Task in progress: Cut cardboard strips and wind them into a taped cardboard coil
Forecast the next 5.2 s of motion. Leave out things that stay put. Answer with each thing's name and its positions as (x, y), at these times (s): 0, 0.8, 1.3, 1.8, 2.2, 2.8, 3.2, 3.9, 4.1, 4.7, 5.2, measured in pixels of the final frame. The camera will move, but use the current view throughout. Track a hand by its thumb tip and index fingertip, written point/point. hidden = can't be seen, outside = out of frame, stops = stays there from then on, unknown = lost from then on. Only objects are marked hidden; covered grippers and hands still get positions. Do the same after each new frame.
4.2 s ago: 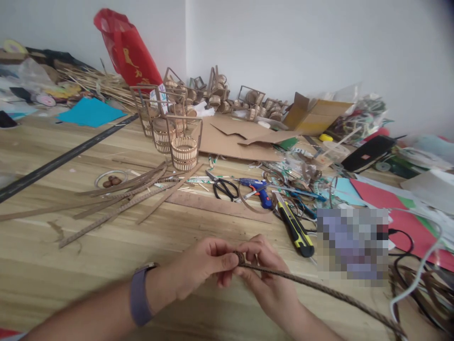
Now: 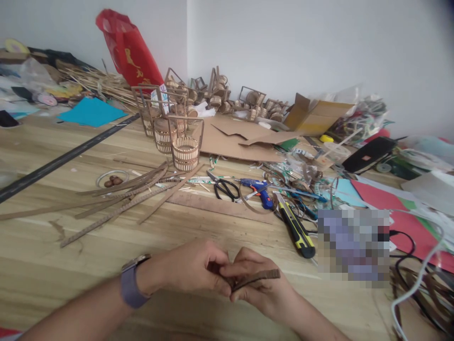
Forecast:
corrugated cardboard strip coil: (228, 277) (241, 274) (233, 265) (231, 283) (235, 281) (230, 270) (223, 289) (238, 255) (237, 252) (233, 256) (211, 231)
left hand: (241, 302)/(224, 295) (247, 279)/(243, 284) (240, 272)/(233, 279) (241, 305)/(219, 299) (243, 301)/(230, 290) (242, 286)/(230, 289) unknown
right hand: (227, 300)/(218, 276) (229, 281)/(236, 268) (238, 280)/(243, 283) (230, 311)/(221, 281) (229, 300)/(227, 282) (237, 289)/(234, 288) (224, 309)/(214, 285) (240, 269)/(241, 252) (244, 264)/(241, 252) (240, 255)/(238, 260) (244, 242)/(243, 247)

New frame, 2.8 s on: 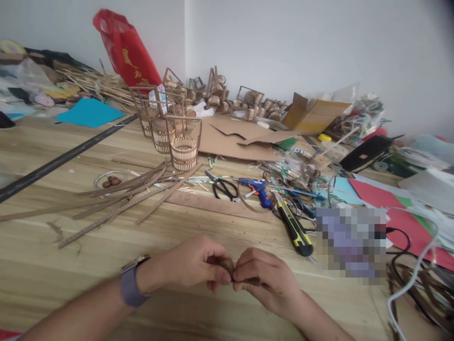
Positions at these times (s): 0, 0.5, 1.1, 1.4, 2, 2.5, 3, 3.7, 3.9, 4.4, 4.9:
corrugated cardboard strip coil: (228, 268) (222, 288) (237, 253) (235, 251) (231, 255) (210, 230) (210, 235) (208, 235) (206, 232) (207, 233) (218, 261)
right hand: (235, 287)/(232, 286) (222, 307)/(212, 284) (238, 267)/(240, 250) (242, 262)/(239, 250) (238, 254)/(236, 258) (242, 240)/(241, 246) (237, 243)/(236, 253) (239, 238)/(232, 239) (241, 240)/(236, 244) (328, 268)/(327, 277) (248, 235)/(242, 239)

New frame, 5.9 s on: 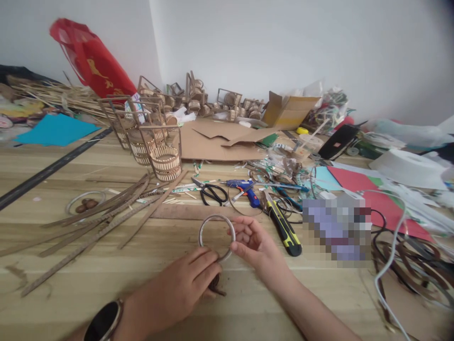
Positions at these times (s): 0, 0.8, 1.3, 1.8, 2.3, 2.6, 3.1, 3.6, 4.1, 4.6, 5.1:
corrugated cardboard strip coil: (214, 282) (214, 284) (207, 261) (212, 272) (213, 273) (207, 257) (208, 245) (207, 245) (209, 247) stops
thin white tape roll: (216, 238) (219, 239) (205, 225) (210, 233) (210, 235) (203, 223) (200, 220) stops
small white piece of tape: hidden hidden hidden (230, 233) (231, 239) (252, 222) (227, 237) (225, 239) (219, 241) (217, 244) (217, 245)
left hand: (213, 279)/(220, 269) (215, 285)/(220, 272) (210, 265)/(212, 255) (215, 274)/(218, 264) (214, 274)/(218, 266) (205, 259)/(213, 251) (210, 253)/(216, 240) (211, 252)/(218, 236) (212, 254)/(221, 239) (213, 256)/(222, 240) (214, 258)/(219, 242)
right hand: (231, 243)/(234, 224) (236, 228)/(234, 225) (244, 222)/(243, 219) (237, 234)/(229, 236) (239, 235)/(236, 241) (255, 220)/(253, 223) (234, 253)/(231, 237) (232, 248)/(230, 235) (226, 250)/(225, 237) (223, 250)/(221, 241) (222, 247)/(221, 241)

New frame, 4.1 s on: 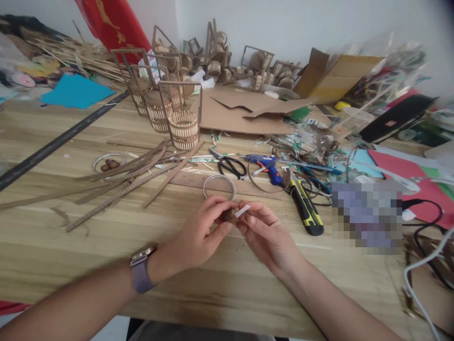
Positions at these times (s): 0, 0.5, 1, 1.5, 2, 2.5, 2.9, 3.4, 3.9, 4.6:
corrugated cardboard strip coil: (229, 215) (230, 217) (230, 217) (233, 222) (234, 227) (234, 230) (234, 228) (235, 225) (233, 224) (229, 217)
small white piece of tape: (242, 210) (238, 213) (238, 214) (239, 218) (238, 223) (240, 227) (240, 226) (239, 223) (239, 221) (234, 215)
left hand: (233, 222)/(242, 209) (233, 223)/(243, 210) (234, 225)/(241, 212) (237, 231)/(238, 218) (228, 234)/(224, 242) (222, 235)/(220, 245) (222, 232)/(224, 243) (233, 230)/(238, 221) (235, 223)/(227, 223) (233, 215)/(222, 216)
right hand: (251, 219)/(248, 208) (246, 219)/(242, 211) (245, 216)/(242, 211) (242, 219)/(241, 214) (239, 227)/(236, 210) (238, 232)/(235, 223) (237, 233)/(234, 220) (239, 225)/(233, 216) (235, 227)/(229, 217) (240, 222)/(236, 226)

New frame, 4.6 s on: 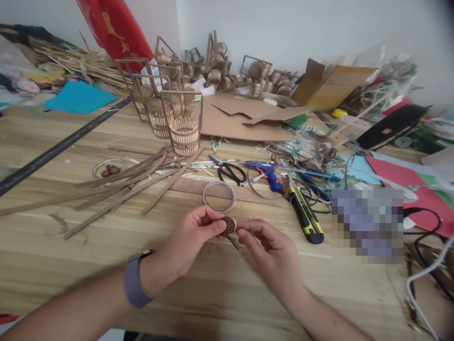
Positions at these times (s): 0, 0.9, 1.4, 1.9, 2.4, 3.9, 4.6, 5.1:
small white piece of tape: (233, 223) (234, 226) (234, 225) (233, 220) (233, 221) (253, 216) stops
right hand: (240, 231)/(236, 234) (239, 231)/(235, 239) (240, 231)/(236, 239) (240, 230)/(232, 232) (240, 231)/(238, 238) (233, 262)/(238, 239) (240, 250)/(233, 252) (247, 244)/(240, 247)

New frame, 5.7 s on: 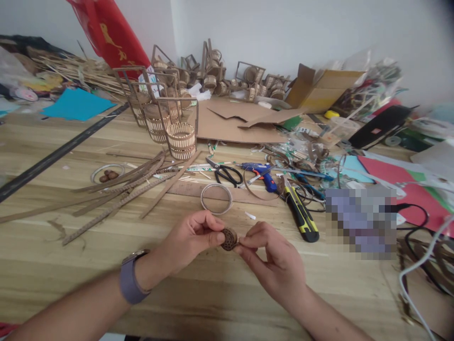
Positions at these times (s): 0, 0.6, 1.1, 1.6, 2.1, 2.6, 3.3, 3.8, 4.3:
corrugated cardboard strip coil: (228, 239) (237, 243) (235, 249) (196, 190) (200, 190) (205, 189) (211, 190) (227, 221) (223, 223)
long corrugated cardboard strip: (117, 204) (117, 204) (117, 204) (117, 204) (113, 206) (119, 213) (225, 183) (361, 264) (332, 261)
left hand: (230, 238)/(214, 237) (236, 256)/(234, 244) (238, 258)/(247, 250) (198, 194)/(198, 189) (178, 161)/(176, 165) (209, 193)/(208, 178) (212, 191)/(222, 190) (230, 224)/(233, 221) (219, 219)/(229, 227)
right hand: (238, 243)/(241, 250) (240, 246)/(232, 230) (236, 260)/(231, 246) (236, 238)/(228, 231) (225, 250)/(220, 244) (245, 230)/(238, 229) (281, 223)/(278, 213) (398, 224)/(383, 234) (252, 220)/(241, 225)

